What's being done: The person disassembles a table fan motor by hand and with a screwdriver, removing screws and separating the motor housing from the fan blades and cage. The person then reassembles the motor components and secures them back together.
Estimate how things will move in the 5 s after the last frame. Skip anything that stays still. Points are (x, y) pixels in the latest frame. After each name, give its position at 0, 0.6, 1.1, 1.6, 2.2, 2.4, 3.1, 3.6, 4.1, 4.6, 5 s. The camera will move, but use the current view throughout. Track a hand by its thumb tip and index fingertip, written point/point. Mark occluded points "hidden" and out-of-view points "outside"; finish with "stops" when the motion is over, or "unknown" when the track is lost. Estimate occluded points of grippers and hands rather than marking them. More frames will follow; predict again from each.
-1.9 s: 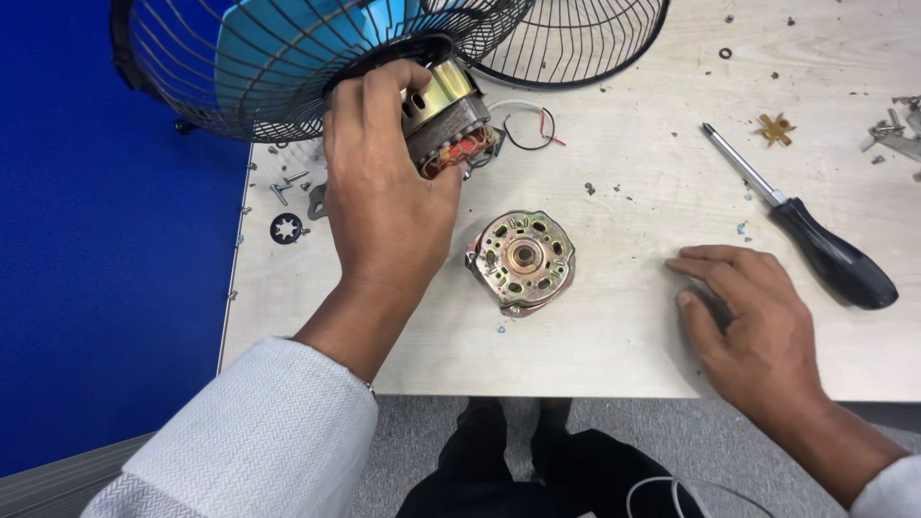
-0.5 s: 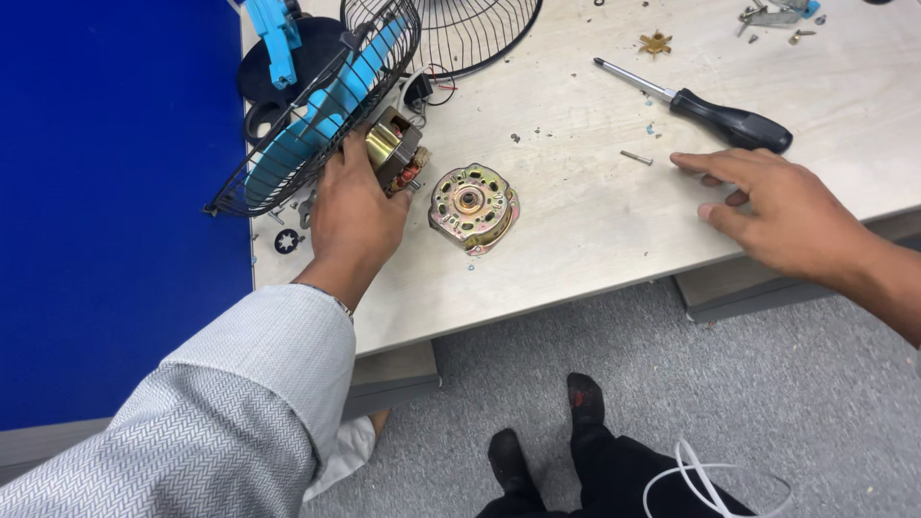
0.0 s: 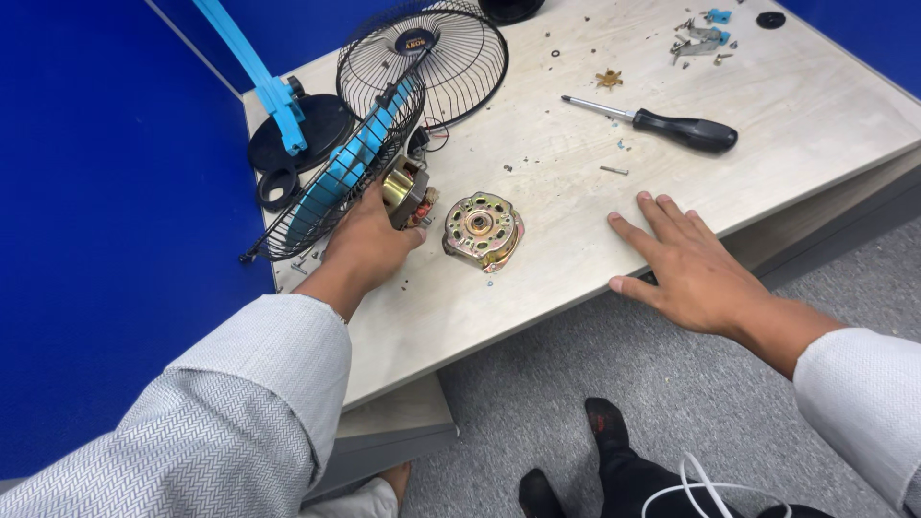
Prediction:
fan motor with blue blades and rear cage: (360, 173) (351, 138) (365, 94) (351, 53) outside outside (289, 28) outside outside outside outside
black cylindrical motor cover: (509, 7) (509, 7) (509, 7) (509, 7) (509, 7) (509, 7) outside outside outside outside outside
left hand: (422, 236)/(379, 183) (426, 156)/(372, 147) (425, 113)/(382, 105) (404, 58)/(375, 67) (341, 5)/(322, 8) (337, 9)/(316, 8) (343, 59)/(332, 59) (384, 23)/(374, 24) outside outside outside
right hand: (609, 282)/(609, 214) (596, 220)/(583, 162) (604, 127)/(593, 77) (620, 92)/(598, 93) (593, 91)/(584, 87) (580, 44)/(571, 32) unknown

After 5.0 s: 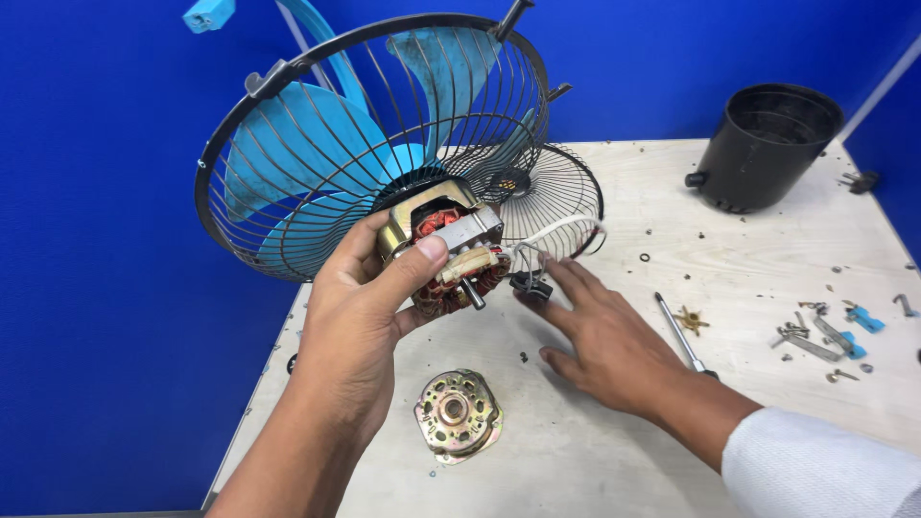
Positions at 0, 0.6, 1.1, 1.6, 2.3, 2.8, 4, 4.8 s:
fan motor with blue blades and rear cage: (396, 173) (330, 182) (373, 203) (417, 237) (491, 236) (525, 156) (466, 189) (504, 259)
black wire front grille with logo: (530, 204) (529, 213) (578, 218) (532, 224) stops
small black plastic disc with hole: (339, 278) (339, 278) (339, 278) (339, 278) (339, 278) (339, 278) (325, 282) (323, 303)
left hand: (434, 239)/(431, 209) (371, 241)/(373, 213) (411, 259)/(410, 233) (460, 297)/(452, 261) (499, 351)/(489, 274) (329, 258)/(302, 238) (369, 298)/(340, 263) (454, 421)/(423, 372)
right hand: (546, 351)/(523, 280) (544, 332)/(536, 273) (624, 316)/(637, 263) (563, 356)/(562, 315) (567, 267)/(529, 272) (562, 174)/(520, 201) (489, 202)/(463, 222) (562, 273)/(519, 293)

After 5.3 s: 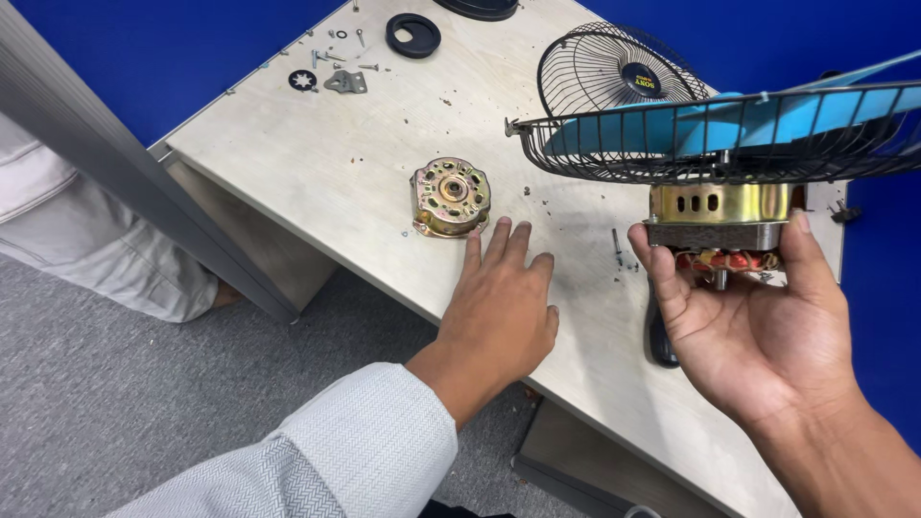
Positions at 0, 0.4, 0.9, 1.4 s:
fan motor with blue blades and rear cage: (719, 151) (711, 167) (634, 83) (565, 18)
left hand: (552, 308)/(540, 262) (633, 302)/(602, 241) (625, 138)/(597, 142) (469, 181)/(477, 114)
right hand: (800, 207)/(699, 197) (774, 230)/(686, 220) (661, 135)/(621, 134) (583, 61)/(570, 60)

